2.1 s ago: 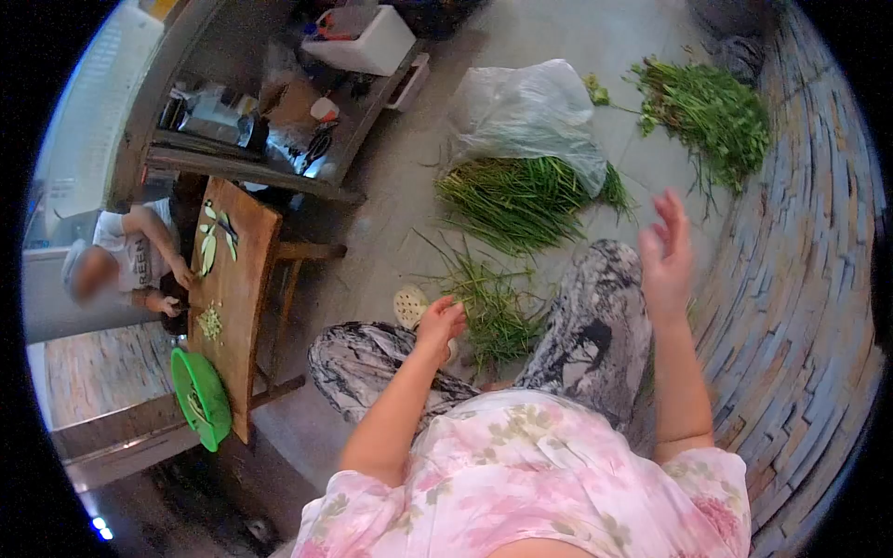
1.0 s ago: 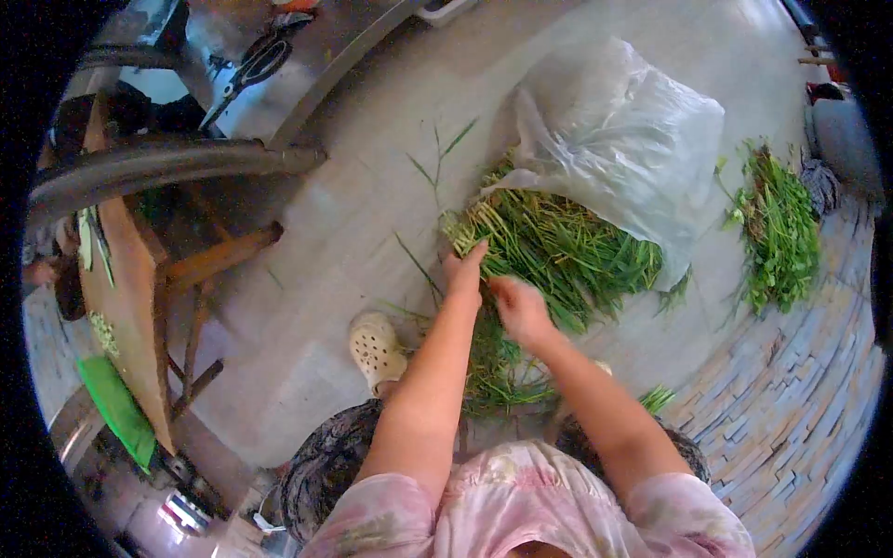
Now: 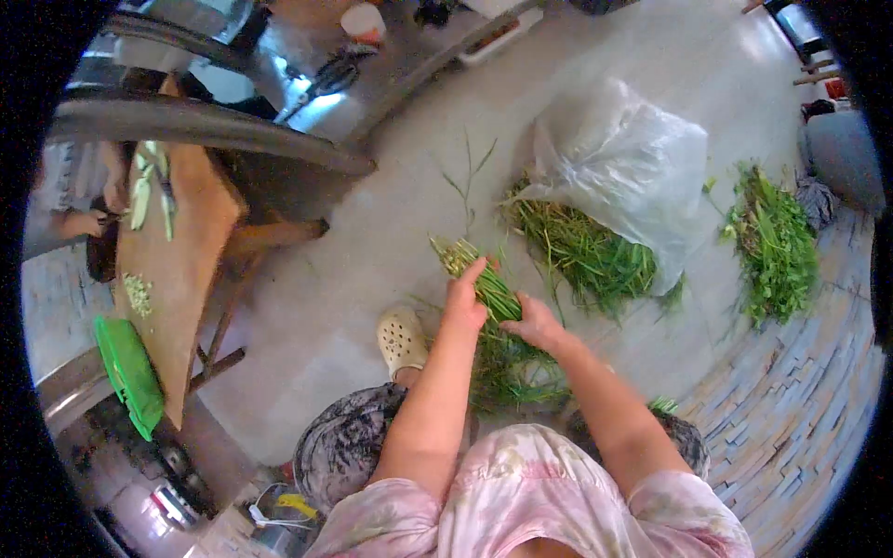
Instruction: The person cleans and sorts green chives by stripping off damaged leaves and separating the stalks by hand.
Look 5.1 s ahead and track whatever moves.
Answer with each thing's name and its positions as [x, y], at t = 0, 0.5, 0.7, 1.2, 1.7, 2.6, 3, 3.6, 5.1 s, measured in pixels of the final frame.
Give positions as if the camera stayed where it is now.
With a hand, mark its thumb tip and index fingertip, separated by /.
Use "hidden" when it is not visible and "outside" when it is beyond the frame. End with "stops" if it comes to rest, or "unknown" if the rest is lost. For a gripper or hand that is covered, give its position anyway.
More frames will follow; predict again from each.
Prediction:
large bunch of green chives: [488, 287] [453, 387] [420, 480] [418, 530] [418, 526] [402, 539] [403, 544] outside [393, 535]
left hand: [480, 260]/[484, 256] [475, 446]/[472, 423] outside/[440, 533] outside outside outside outside outside outside
right hand: [500, 327]/[509, 293] [495, 468]/[511, 434] [509, 534]/[523, 503] outside outside [577, 556]/[573, 541] outside outside outside

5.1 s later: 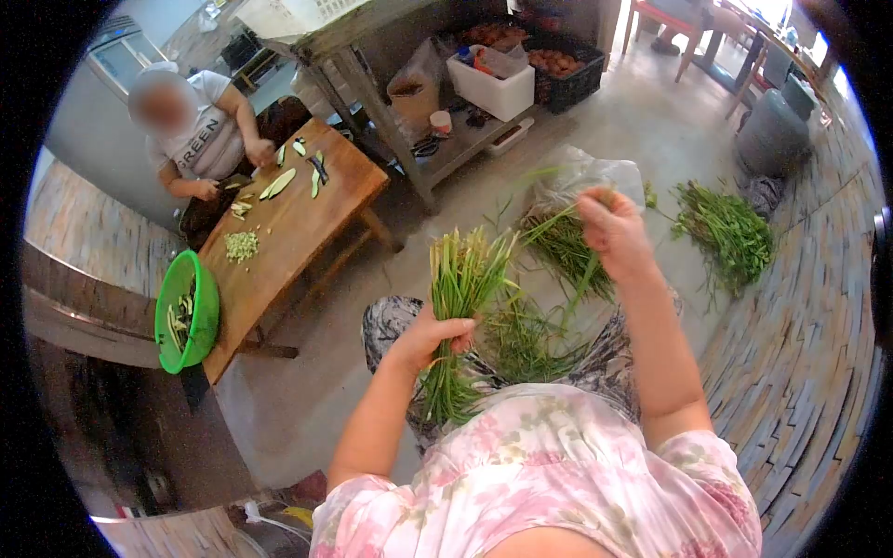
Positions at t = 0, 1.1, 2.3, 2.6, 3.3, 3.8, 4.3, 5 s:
large bunch of green chives: [453, 318] [459, 308] [461, 316] [472, 316] [449, 320] [459, 321] stops
small bunch of thin chive stalks: [589, 251] [543, 270] [606, 240] [533, 285] [582, 289] [552, 291] [581, 281] [566, 268]
left hand: [472, 325]/[473, 316] [480, 306]/[481, 289] [463, 318]/[481, 316] [479, 320]/[497, 314] [445, 316]/[462, 326] [461, 324]/[482, 308] [452, 316]/[479, 299] [463, 324]/[486, 312]
right hand: [582, 205]/[579, 206] [516, 269]/[518, 250] [578, 224]/[576, 233] [515, 283]/[521, 272] [561, 282]/[567, 278] [524, 266]/[531, 274] [562, 250]/[562, 260] [532, 245]/[533, 251]

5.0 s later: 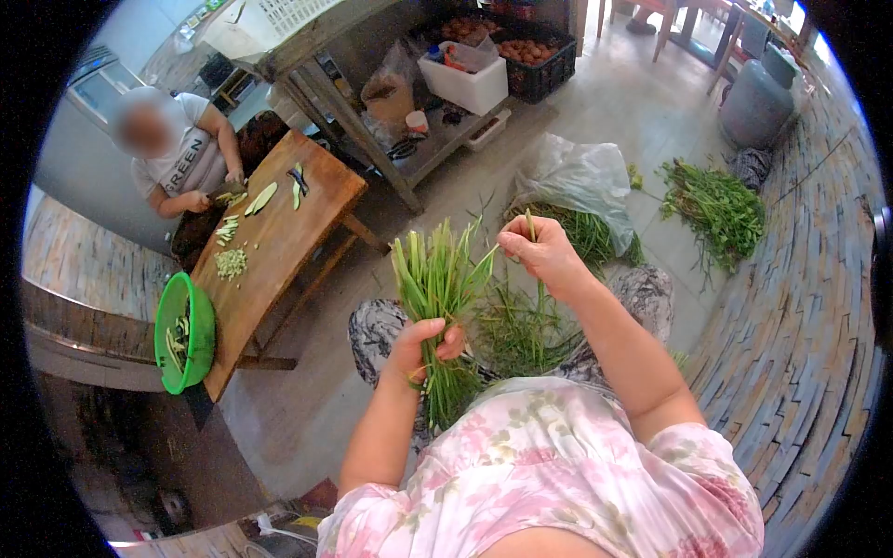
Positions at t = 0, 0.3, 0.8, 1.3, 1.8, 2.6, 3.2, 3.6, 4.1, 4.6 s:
large bunch of green chives: [440, 318] [440, 314] [439, 317] [437, 318] [462, 307] [383, 324] [423, 303] [444, 302] [443, 306] [436, 309]
small bunch of thin chive stalks: [539, 258] [543, 257] [571, 255] [575, 256] [540, 276] [604, 216] [549, 261] [525, 279] [538, 270] [550, 271]
left hand: [437, 322]/[461, 309] [443, 317]/[458, 313] [447, 324]/[458, 311] [446, 323]/[456, 311] [473, 315]/[478, 297] [373, 311]/[382, 283] [430, 304]/[444, 276] [452, 307]/[462, 281] [449, 306]/[461, 288] [446, 309]/[457, 289]
right hand: [501, 237]/[503, 244] [516, 232]/[517, 242] [545, 231]/[536, 229] [564, 207]/[558, 213] [516, 237]/[508, 241] [641, 167]/[628, 173] [547, 205]/[539, 218] [499, 236]/[495, 231] [544, 203]/[546, 220] [512, 252]/[511, 243]

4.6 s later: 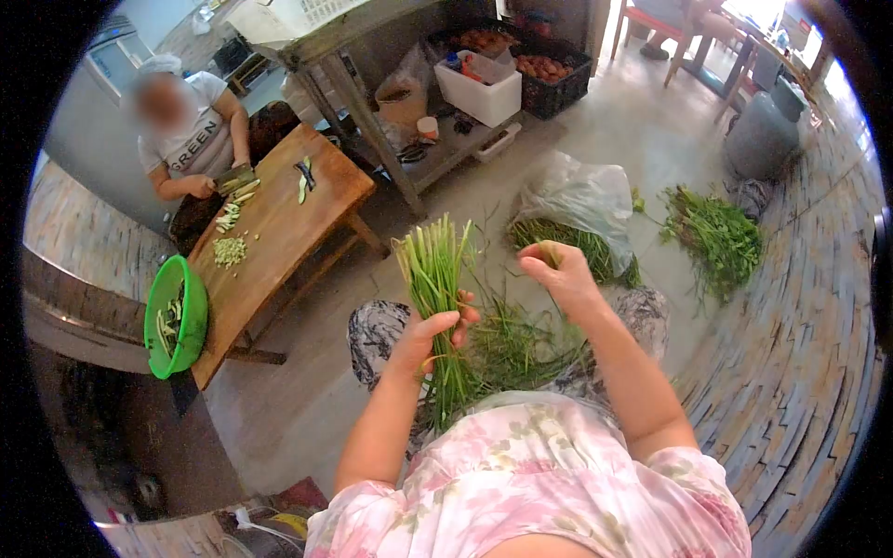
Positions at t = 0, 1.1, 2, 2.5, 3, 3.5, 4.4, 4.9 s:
large bunch of green chives: [444, 315] [386, 315] [449, 309] [437, 314] [457, 282] [413, 285] [457, 299] [469, 296]
small bunch of thin chive stalks: [558, 286] [584, 279] [543, 302] [553, 302] [544, 309] [554, 307] [538, 326] [537, 328]
left hand: [454, 316]/[465, 298] [388, 310]/[402, 293] [464, 310]/[472, 295] [450, 306]/[456, 292] [484, 271]/[483, 264] [428, 258]/[416, 252] [468, 284]/[473, 273] [485, 288]/[482, 280]
right hand: [522, 265]/[521, 256] [598, 226]/[597, 229] [521, 272]/[526, 272] [535, 265]/[540, 269] [520, 281]/[525, 283] [537, 279]/[540, 276] [509, 305]/[514, 307] [503, 300]/[504, 302]

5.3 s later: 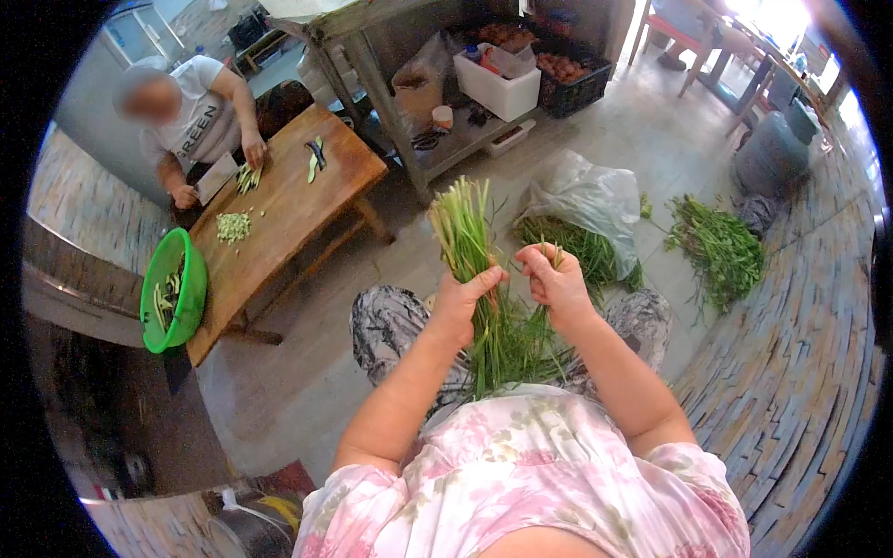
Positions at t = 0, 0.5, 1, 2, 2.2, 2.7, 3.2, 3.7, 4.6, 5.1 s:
large bunch of green chives: [477, 279] [477, 274] [457, 276] [461, 284] [459, 285] [475, 292] [470, 293] [405, 295] [439, 300] [388, 298]
small bunch of thin chive stalks: [541, 304] [530, 296] [546, 292] [532, 294] [535, 295] [539, 279] [542, 288] [572, 274] [543, 284] [556, 281]
left hand: [496, 270]/[491, 262] [494, 265]/[489, 255] [468, 259]/[469, 256] [485, 274]/[480, 263] [480, 276]/[475, 266] [500, 293]/[494, 279] [482, 285]/[485, 275] [407, 280]/[409, 271] [445, 286]/[451, 270] [394, 274]/[389, 261]
right hand: [529, 254]/[522, 262] [509, 257]/[506, 260] [542, 237]/[543, 239] [498, 268]/[497, 268] [505, 271]/[503, 260] [537, 225]/[530, 234] [534, 235]/[529, 243] [596, 209]/[590, 216] [529, 224]/[535, 230] [559, 219]/[556, 222]

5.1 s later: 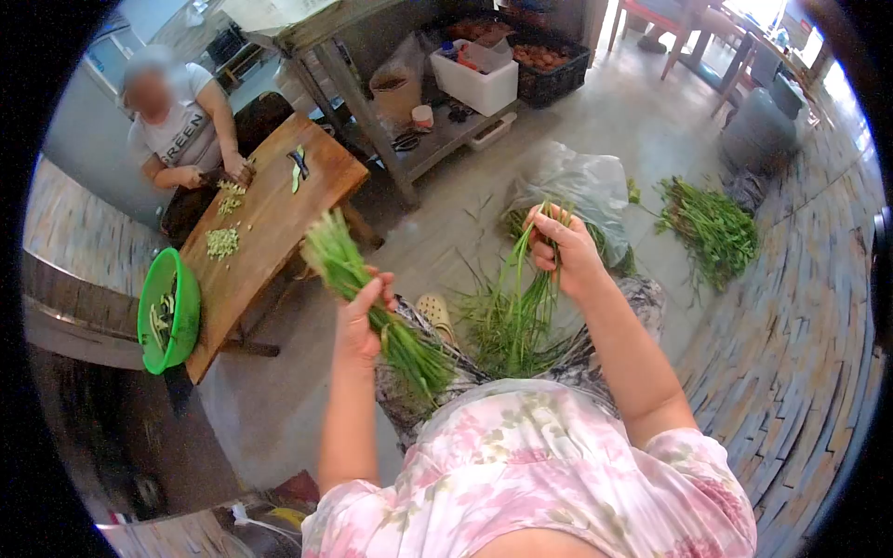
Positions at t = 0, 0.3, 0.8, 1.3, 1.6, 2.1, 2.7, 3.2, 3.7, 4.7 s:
large bunch of green chives: [374, 307] [445, 282] [457, 284] [443, 297] [447, 300] [440, 294] [390, 296] [422, 262] [416, 283] [447, 270]
small bunch of thin chive stalks: [540, 279] [529, 283] [523, 282] [802, 427] [794, 454] [542, 287] [503, 271] [476, 275] [532, 264] [533, 244]
left hand: [378, 282]/[372, 270] [467, 274]/[463, 261] [474, 277]/[474, 263] [447, 283]/[449, 267] [455, 287]/[454, 270] [457, 295]/[462, 272] [397, 284]/[396, 271] [443, 254]/[438, 248] [436, 273]/[433, 262] [452, 258]/[470, 251]
right hand: [539, 216]/[537, 219] [525, 228]/[519, 233] [526, 228]/[517, 232] unknown

